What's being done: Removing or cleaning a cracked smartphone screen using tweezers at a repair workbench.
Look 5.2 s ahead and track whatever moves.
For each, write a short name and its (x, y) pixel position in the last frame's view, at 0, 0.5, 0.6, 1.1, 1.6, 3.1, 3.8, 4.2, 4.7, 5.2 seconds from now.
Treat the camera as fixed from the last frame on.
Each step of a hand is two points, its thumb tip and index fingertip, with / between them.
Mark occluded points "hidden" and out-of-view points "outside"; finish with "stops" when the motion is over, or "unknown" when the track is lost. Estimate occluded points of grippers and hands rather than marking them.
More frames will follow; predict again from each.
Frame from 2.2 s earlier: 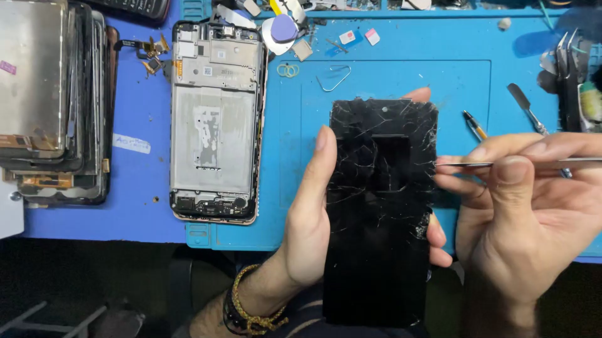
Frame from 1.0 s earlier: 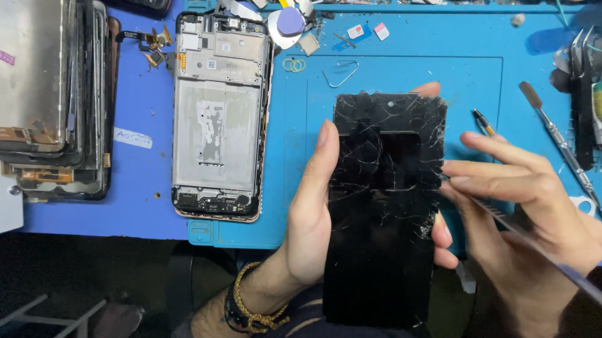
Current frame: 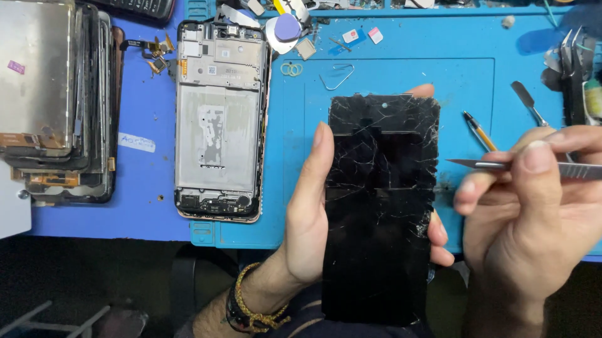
cracked black phone screen: (380, 208) (381, 207) (382, 207) (386, 212) (387, 213) (389, 216) (387, 218) (382, 219) (405, 217) (381, 208)
metal scalpel: (546, 169) (538, 171) (539, 169) (546, 162) (545, 163) (541, 159) (538, 159) (540, 167) (542, 180) (553, 161)
left hand: (317, 130)/(407, 124) (315, 130)/(406, 125) (317, 130)/(406, 123) (321, 130)/(412, 126) (321, 131)/(413, 125) (332, 131)/(417, 127) (336, 127)/(420, 129) (332, 128)/(419, 127) (369, 179)/(423, 126) (319, 127)/(405, 118)
right hand: (541, 148)/(548, 152) (533, 165)/(533, 163) (544, 155)/(524, 164) (546, 157)/(509, 172) (543, 158)/(508, 175) (526, 141)/(527, 161) (515, 153)/(526, 161) (521, 158)/(521, 154) (521, 173)/(527, 174) (560, 158)/(504, 164)

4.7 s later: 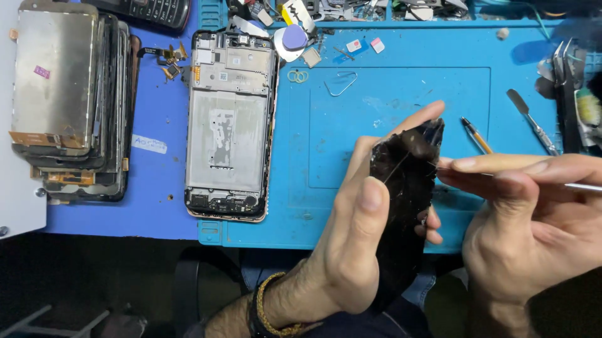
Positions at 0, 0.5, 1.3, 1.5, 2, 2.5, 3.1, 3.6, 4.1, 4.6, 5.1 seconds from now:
cracked black phone screen: (403, 216) (380, 209) (387, 212) (388, 212) (392, 220) (385, 214) (385, 211) (385, 211) (387, 209) (389, 203) (395, 208)
metal scalpel: (536, 181) (546, 163) (534, 155) (535, 155) (543, 143) (553, 143) (539, 213) (563, 191) (536, 157) (532, 155) (531, 161)
left hand: (367, 178)/(420, 130) (320, 131)/(403, 122) (329, 132)/(413, 129) (331, 132)/(415, 131) (347, 133)/(430, 139) (334, 128)/(420, 127) (327, 126)/(416, 122) (328, 131)/(413, 128) (331, 131)/(415, 132) (329, 126)/(414, 130) (346, 139)/(424, 142)
right hand: (515, 175)/(521, 175) (553, 160)/(500, 167) (531, 149)/(513, 155) (521, 149)/(515, 155) (521, 146)/(510, 154) (548, 147)/(528, 154) (456, 176)/(471, 176) (551, 195)/(494, 183) (534, 154)/(532, 152) (535, 154)/(526, 154) (516, 149)/(524, 157)

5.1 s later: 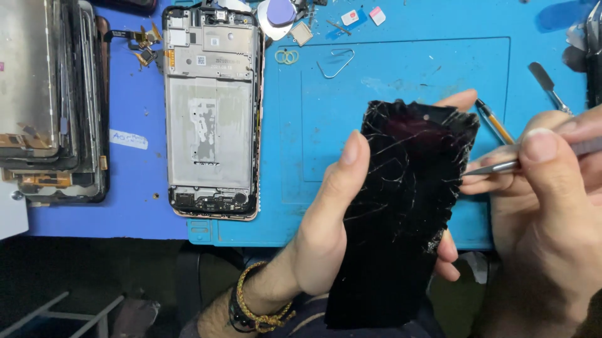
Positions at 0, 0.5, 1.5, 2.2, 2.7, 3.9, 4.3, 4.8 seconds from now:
cracked black phone screen: (398, 217) (397, 219) (385, 217) (387, 218) (393, 219) (398, 221) (399, 223) (396, 229)
metal scalpel: (555, 157) (568, 155) (489, 281) (575, 165) stops
left hand: (341, 139)/(432, 139) (340, 125)/(437, 130) (317, 125)/(417, 119) (322, 127)/(421, 123) (329, 129)/(426, 126) (334, 131)/(432, 129) (335, 132)/(435, 131) (337, 133)/(436, 133)
right hand: (539, 143)/(548, 153) (545, 148)/(564, 155) (471, 230)/(446, 207) (579, 158)/(578, 154) (553, 146)/(568, 149) (548, 143)/(555, 147) (543, 146)/(572, 149) (538, 144)/(556, 156)

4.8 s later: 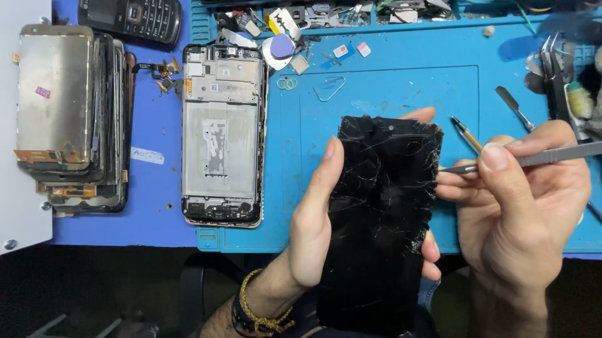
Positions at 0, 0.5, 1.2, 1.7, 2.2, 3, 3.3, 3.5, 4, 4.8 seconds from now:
metal scalpel: (527, 161) (527, 162) (529, 165) (521, 165) (515, 167) (545, 163) (517, 178) (514, 189) (481, 235) (462, 236)
left hand: (327, 140)/(410, 140) (327, 140)/(409, 138) (306, 139)/(390, 125) (309, 143)/(392, 127) (308, 142)/(394, 122) (311, 144)/(383, 124) (310, 138)/(385, 121) (311, 139)/(386, 122) (305, 141)/(384, 124) (321, 140)/(402, 134)
right hand: (495, 148)/(512, 158) (494, 149)/(511, 159) (510, 155)/(520, 159) (488, 154)/(499, 163) (485, 160)/(505, 165) (519, 152)/(541, 162) (483, 167)/(509, 182) (489, 163)/(516, 171) (451, 209)/(457, 186) (459, 240)/(466, 213)

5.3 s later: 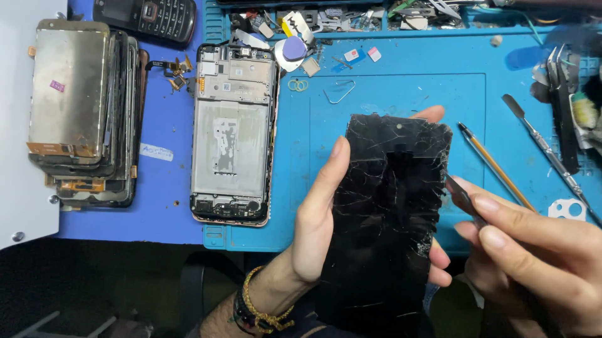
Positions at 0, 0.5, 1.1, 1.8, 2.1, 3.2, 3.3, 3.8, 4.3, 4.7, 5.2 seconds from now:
cracked black phone screen: (386, 223) (388, 221) (389, 222) (390, 225) (395, 225) (394, 225) (396, 226) (407, 233) (398, 230) (390, 228) (393, 228)
metal scalpel: (496, 246) (556, 220) (530, 229) (528, 232) (533, 217) (495, 242) (493, 241) (490, 235) (474, 249) (475, 246) (468, 244)
left hand: (336, 140)/(416, 137) (336, 145)/(411, 139) (338, 143)/(416, 138) (342, 143)/(423, 144) (348, 148)/(421, 146) (346, 148)/(419, 147) (349, 148)/(421, 145) (371, 162)/(421, 124) (350, 162)/(416, 138) (344, 141)/(424, 124) (350, 142)/(431, 124)
right hand: (495, 240)/(479, 203) (545, 214)/(551, 209) (504, 207)/(509, 216) (494, 207)/(490, 196) (515, 206)/(516, 215) (477, 236)/(502, 231) (479, 238)/(498, 226) (465, 240)/(491, 223) (446, 249)/(466, 230) (448, 255)/(465, 226) (455, 257)/(455, 225)

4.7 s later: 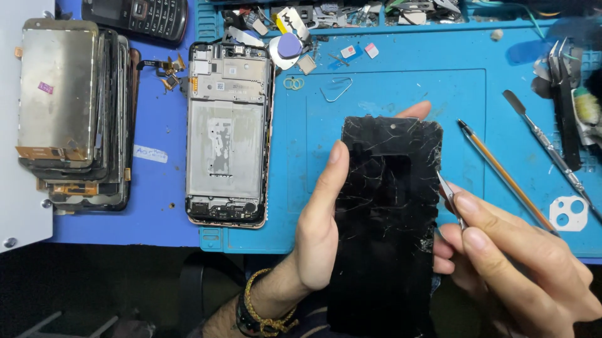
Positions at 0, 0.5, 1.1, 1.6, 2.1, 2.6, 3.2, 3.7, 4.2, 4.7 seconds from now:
metal scalpel: (472, 239) (466, 237) (507, 238) (469, 235) (469, 236) (502, 241) (477, 242) (483, 243) (575, 186) (528, 257)
left hand: (337, 135)/(419, 116) (344, 136)/(426, 116) (332, 143)/(408, 132) (337, 140)/(415, 135) (347, 142)/(414, 135) (332, 143)/(402, 132) (341, 142)/(416, 142) (351, 145)/(421, 146) (344, 138)/(424, 142) (345, 146)/(422, 147)
right hand: (445, 249)/(462, 219) (453, 251)/(453, 219) (488, 225)/(493, 203) (437, 241)/(460, 218) (446, 241)/(459, 220) (493, 254)/(500, 224) (457, 249)/(478, 226) (464, 250)/(483, 228) (592, 202)/(567, 187) (520, 244)/(494, 221)

